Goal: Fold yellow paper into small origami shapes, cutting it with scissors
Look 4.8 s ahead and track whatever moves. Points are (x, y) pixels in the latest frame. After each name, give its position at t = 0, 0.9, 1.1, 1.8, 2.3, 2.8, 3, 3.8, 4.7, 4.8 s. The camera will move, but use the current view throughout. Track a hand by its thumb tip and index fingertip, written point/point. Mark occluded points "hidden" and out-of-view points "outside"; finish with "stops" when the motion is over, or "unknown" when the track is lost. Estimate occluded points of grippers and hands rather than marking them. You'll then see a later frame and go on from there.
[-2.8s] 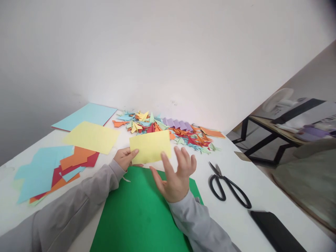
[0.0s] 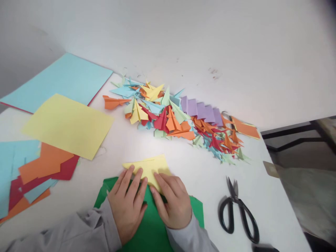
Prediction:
left hand: (146, 200)/(148, 180) (144, 199)/(148, 178) (145, 200)/(149, 178) (148, 203)/(148, 177) (149, 204)/(149, 177) (148, 202)/(148, 178) (148, 203)/(148, 178) (144, 199)/(145, 174) stops

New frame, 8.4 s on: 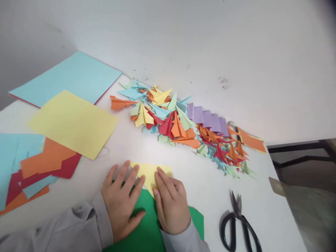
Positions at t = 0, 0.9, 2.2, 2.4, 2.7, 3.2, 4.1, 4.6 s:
small yellow folding paper: (150, 173) (148, 174) (147, 176) (148, 179) (150, 180) (148, 179) (147, 172) (144, 173)
left hand: (148, 210)/(146, 178) (146, 203)/(138, 171) (134, 199)/(139, 175) (137, 196)/(138, 173) (139, 197)/(138, 172) (133, 202)/(138, 177) (138, 185)/(135, 163) (131, 172)/(133, 149)
right hand: (157, 189)/(156, 172) (154, 188)/(153, 173) (133, 196)/(137, 183) (140, 203)/(141, 191) (154, 221)/(153, 206) (138, 200)/(140, 186) (137, 183)/(136, 169) (129, 180)/(134, 162)

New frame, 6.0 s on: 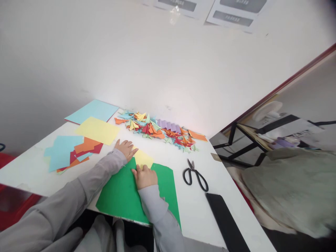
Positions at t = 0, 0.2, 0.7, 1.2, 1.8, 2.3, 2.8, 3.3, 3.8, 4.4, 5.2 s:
small yellow folding paper: (143, 158) (143, 162) (142, 155) (142, 154) (143, 154) (144, 156) (140, 152) (137, 158) (138, 164) stops
left hand: (136, 149)/(135, 147) (137, 151)/(135, 146) (135, 152)/(136, 145) (137, 153)/(140, 150) (141, 152)/(140, 146) (142, 152)/(140, 146) (136, 160)/(137, 158) (135, 162)/(137, 157) (134, 161)/(136, 159) (135, 162)/(136, 161) (136, 153)/(138, 150)
right hand: (133, 170)/(138, 167) (134, 176)/(138, 171) (128, 167)/(135, 158) (126, 167)/(133, 156) (126, 169)/(134, 156) (128, 167)/(134, 157) (136, 163)/(133, 158) (136, 155)/(135, 154) (137, 148)/(136, 151) (139, 143)/(138, 145) (139, 143)/(138, 144)

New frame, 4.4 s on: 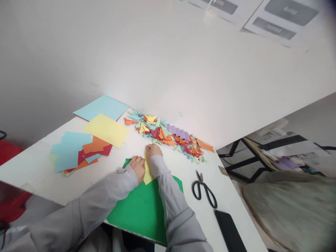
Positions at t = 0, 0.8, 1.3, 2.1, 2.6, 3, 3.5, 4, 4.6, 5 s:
small yellow folding paper: (148, 170) (147, 170) (147, 170) (147, 168) (148, 166) (152, 167) (147, 164) (151, 156) (153, 159) (162, 153)
left hand: (144, 168)/(145, 167) (146, 159)/(147, 155) (145, 163)/(144, 165) (143, 176)/(140, 181) (143, 161)/(140, 158) (153, 166)/(150, 151) (149, 161)/(150, 149) (155, 155)/(152, 146) (155, 157)/(153, 148) (155, 165)/(155, 139)
right hand: (148, 147)/(146, 149) (148, 148)/(146, 147) (148, 147)/(145, 147) (147, 147)/(145, 147) (151, 146)/(151, 146) (163, 144)/(160, 144) (151, 158)/(153, 160) (160, 155)/(161, 152) (164, 159)/(161, 155) (168, 157)/(168, 154)

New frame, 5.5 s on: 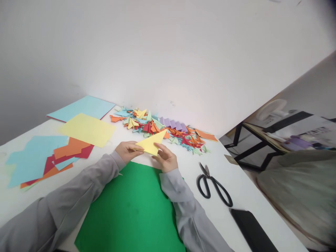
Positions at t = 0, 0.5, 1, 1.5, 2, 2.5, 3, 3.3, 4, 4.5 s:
small yellow folding paper: (151, 143) (151, 144) (153, 147) (154, 151) (154, 149) (156, 149) (160, 154) (156, 154) (156, 151) (156, 151)
right hand: (153, 155)/(155, 145) (151, 153)/(153, 152) (150, 154)/(152, 150) (150, 153)/(152, 151) (150, 153)/(152, 151) (152, 152)/(154, 149) (151, 154)/(153, 153) stops

